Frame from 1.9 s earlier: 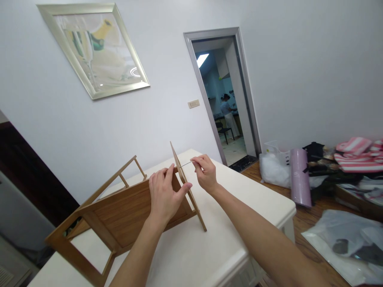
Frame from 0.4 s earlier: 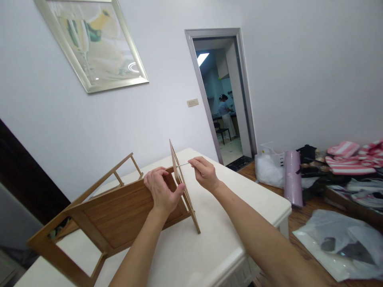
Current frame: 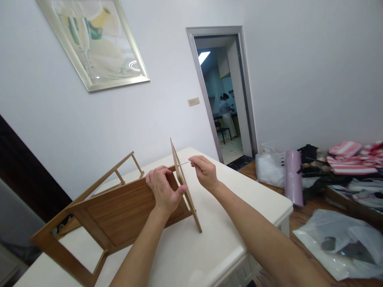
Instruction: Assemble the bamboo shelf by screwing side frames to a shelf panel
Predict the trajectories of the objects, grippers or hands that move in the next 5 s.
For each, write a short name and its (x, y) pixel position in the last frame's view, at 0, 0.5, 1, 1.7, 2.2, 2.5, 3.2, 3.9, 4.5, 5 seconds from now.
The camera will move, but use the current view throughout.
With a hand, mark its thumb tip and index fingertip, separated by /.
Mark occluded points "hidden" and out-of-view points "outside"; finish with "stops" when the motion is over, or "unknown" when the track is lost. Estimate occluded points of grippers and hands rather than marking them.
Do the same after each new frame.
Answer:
right hand: (196, 162)/(187, 160) (191, 160)/(190, 157) (194, 165)/(189, 159) (192, 162)/(189, 161) (189, 156)/(190, 160) (189, 157)/(188, 157) (191, 158)/(189, 155) stops

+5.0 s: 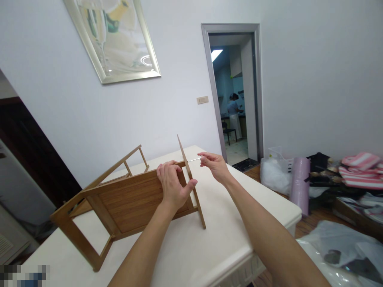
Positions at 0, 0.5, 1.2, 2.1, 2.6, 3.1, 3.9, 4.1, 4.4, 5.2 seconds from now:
right hand: (201, 158)/(198, 155) (201, 158)/(199, 157) (201, 157)/(200, 158) (201, 157)/(204, 167) (200, 156)/(205, 166) (200, 157)/(205, 165) (201, 158)/(201, 156) stops

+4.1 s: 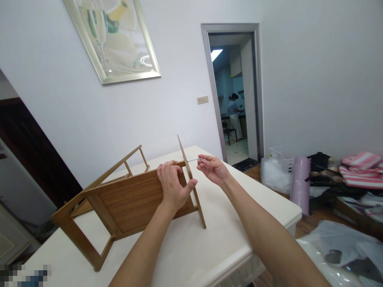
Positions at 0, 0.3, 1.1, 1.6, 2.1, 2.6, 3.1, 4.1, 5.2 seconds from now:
right hand: (202, 161)/(200, 156) (201, 161)/(199, 156) (203, 161)/(199, 158) (201, 154)/(199, 157) (203, 156)/(199, 159) (203, 155)/(199, 161) (200, 151)/(201, 162) (200, 154)/(201, 155) (201, 155)/(198, 154)

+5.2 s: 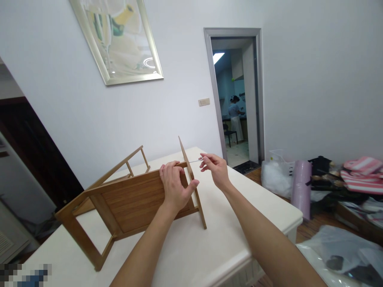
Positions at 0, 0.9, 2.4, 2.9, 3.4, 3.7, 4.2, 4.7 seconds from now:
bamboo shelf panel with side frames: (141, 202) (138, 200) (143, 199) (145, 198) (152, 194) (152, 192) (149, 196) (148, 196)
small metal hex key: (196, 160) (196, 160) (208, 158) hidden hidden hidden hidden hidden
left hand: (197, 179)/(185, 175) (197, 178)/(184, 174) (198, 177)/(185, 174) (197, 181)/(186, 175) (200, 204)/(193, 200) (198, 201)/(196, 204) (190, 206)/(191, 213) (189, 208)/(193, 212)
right hand: (203, 157)/(200, 155) (200, 156)/(205, 159) (207, 155)/(212, 159) (199, 169)/(202, 176) (191, 195)/(193, 195) (189, 197)/(193, 198) (191, 193)/(195, 196) (193, 193)/(195, 197)

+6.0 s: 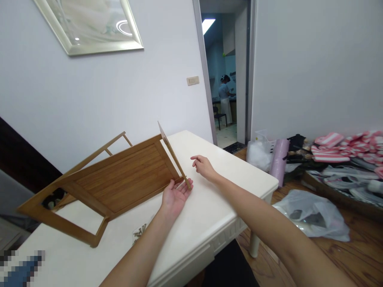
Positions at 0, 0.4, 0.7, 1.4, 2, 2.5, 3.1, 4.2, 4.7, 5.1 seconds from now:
small metal hex key: hidden (193, 165) (187, 168) stops
right hand: (195, 160)/(190, 158) (190, 160)/(190, 161) (188, 162)/(190, 164) (185, 165)/(186, 166) (188, 166)/(188, 166) (188, 165)/(188, 165) (189, 166)/(187, 166) (189, 167)/(186, 168) stops

